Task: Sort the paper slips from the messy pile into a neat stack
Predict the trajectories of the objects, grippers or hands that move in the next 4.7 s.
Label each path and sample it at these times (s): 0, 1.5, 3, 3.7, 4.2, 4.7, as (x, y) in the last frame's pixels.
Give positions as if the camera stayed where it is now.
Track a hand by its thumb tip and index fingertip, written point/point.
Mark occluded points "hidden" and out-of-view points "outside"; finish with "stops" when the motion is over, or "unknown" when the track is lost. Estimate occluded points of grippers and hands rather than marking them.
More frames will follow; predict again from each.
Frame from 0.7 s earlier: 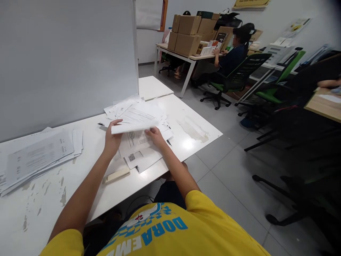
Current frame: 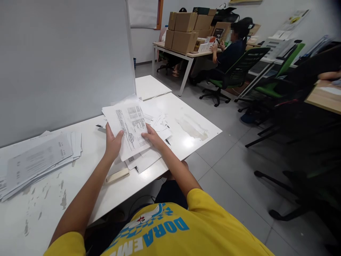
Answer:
paper slip with printed tables: (128, 128) (152, 171) (156, 167) (99, 146) (70, 153) (41, 160)
cream stapler: (117, 176) (124, 173) (123, 169) (117, 172) stops
left hand: (124, 129)/(114, 118) (121, 178)/(129, 171) (119, 173)/(128, 167) (75, 161)/(74, 157) unknown
right hand: (140, 133)/(138, 123) (156, 183)/(157, 188) (160, 179)/(161, 181) (119, 180)/(117, 171) (140, 138)/(139, 128) (152, 129)/(151, 128)

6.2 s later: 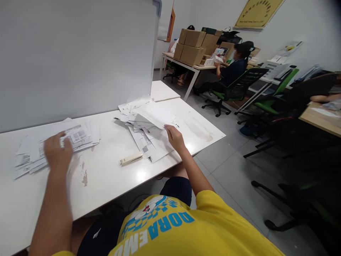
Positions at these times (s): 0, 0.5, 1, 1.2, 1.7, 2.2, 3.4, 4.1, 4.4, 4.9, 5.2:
paper slip with lines of text: (155, 116) (161, 145) (170, 148) (172, 147) hidden hidden hidden hidden hidden hidden hidden
faintly printed paper slip: hidden (159, 115) (172, 113) (179, 112) (173, 147) (181, 143) (178, 141) (163, 147) (165, 153) (165, 156) (164, 159)
left hand: (68, 140)/(68, 135) (144, 124)/(144, 116) unknown
right hand: (168, 129)/(163, 130) (184, 151)/(180, 150) (192, 156)/(188, 154) (195, 154)/(193, 149) (196, 150)/(193, 147) (199, 147)/(199, 142) (181, 146)/(183, 138) (179, 148)/(179, 144) (179, 149)/(176, 145) (181, 155)/(177, 148) (180, 154)/(176, 148)

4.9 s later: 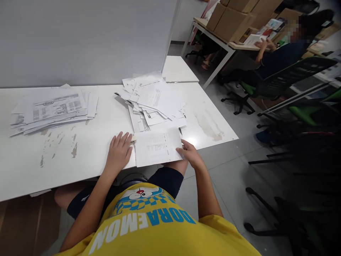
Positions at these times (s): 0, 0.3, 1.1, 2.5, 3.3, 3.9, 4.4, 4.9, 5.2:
faintly printed paper slip: (158, 146) (156, 149) (153, 124) (37, 103) (46, 105) stops
white paper slip with round stamp: hidden hidden hidden hidden hidden (155, 91) (116, 117) (120, 128) (119, 138)
cream stapler: (129, 140) (129, 141) hidden (123, 142) stops
left hand: (130, 146)/(131, 135) (130, 148)/(133, 135) (123, 152)/(116, 135) (51, 115)/(44, 112) (50, 116)/(47, 113) (49, 117)/(43, 113) (95, 114)/(116, 109) (108, 121)/(109, 116) (98, 139)/(100, 130)
right hand: (176, 148)/(174, 140) (175, 147)/(173, 139) (181, 131)/(179, 123) (162, 112)/(166, 107) (148, 100)/(159, 93) (160, 97)/(163, 93) (127, 122)/(124, 109) (129, 147)/(120, 136) (144, 140)/(146, 125)

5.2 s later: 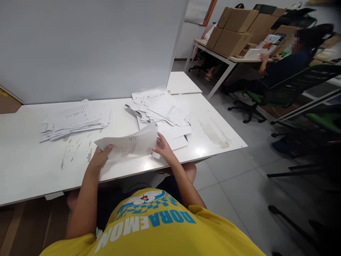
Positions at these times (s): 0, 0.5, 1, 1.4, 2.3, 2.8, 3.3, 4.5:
white paper slip with round stamp: (129, 143) (132, 151) (167, 151) (167, 152) (165, 153) (176, 142) (89, 114) (81, 114)
cream stapler: (132, 147) (132, 147) (139, 145) (142, 145) (140, 143) (134, 144) stops
left hand: (112, 143)/(113, 136) (115, 155)/(113, 148) (139, 150)/(143, 142) (141, 151)/(145, 143) (134, 152)/(147, 143) (140, 150)/(138, 133) (80, 122)/(66, 115) (77, 124)/(77, 122)
right hand: (152, 145)/(153, 131) (155, 152)/(153, 148) (183, 151)/(183, 145) (186, 153)/(186, 146) (182, 152)/(182, 146) (195, 144)/(198, 137) (168, 119)/(173, 112) (178, 120)/(177, 118)

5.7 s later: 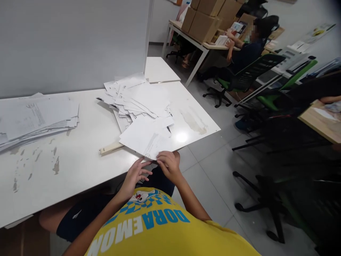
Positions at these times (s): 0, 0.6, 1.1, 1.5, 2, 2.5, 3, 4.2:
white paper slip with small stamp: (145, 137) (141, 145) (107, 168) (115, 160) (150, 152) (150, 150) (148, 151) (162, 139)
cream stapler: (111, 149) (111, 149) (111, 149) (111, 149) (110, 151) (110, 150) (119, 147) (113, 148)
left hand: (143, 162)/(146, 159) (124, 162)/(124, 157) (92, 167)/(76, 156) (91, 167)/(89, 165) (109, 163)/(108, 156) (130, 156)/(133, 144) (119, 153)/(121, 141) (116, 159)/(113, 143)
right hand: (158, 161)/(155, 161) (159, 145)/(157, 134) (137, 153)/(112, 152) (140, 144)/(141, 130) (169, 145)/(167, 140) (170, 146)/(171, 134) (165, 147)/(165, 135) (181, 141)/(186, 127)

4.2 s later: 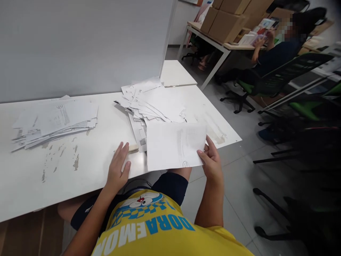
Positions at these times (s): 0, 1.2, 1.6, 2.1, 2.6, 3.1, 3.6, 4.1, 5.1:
white paper slip with small stamp: (176, 145) (65, 114) (53, 115) stops
paper slip with printed paragraphs: hidden (166, 102) (175, 103) (173, 112) (169, 110) (174, 111) (179, 144) (177, 150) (170, 154)
left hand: (129, 161)/(127, 145) (75, 128)/(74, 122) (69, 127)/(62, 120) (75, 127)/(74, 123) (74, 127)/(75, 126) (71, 127)/(74, 126) (167, 150)/(161, 135) (153, 152)/(141, 137) (133, 155)/(126, 142)
right hand: (197, 149)/(202, 134) (173, 118)/(171, 113) (186, 117)/(190, 108) (191, 118)/(194, 114) (176, 115)/(185, 108) (187, 116)/(191, 110) (196, 149)/(201, 142) (207, 147)/(225, 137) (188, 156)/(190, 150)

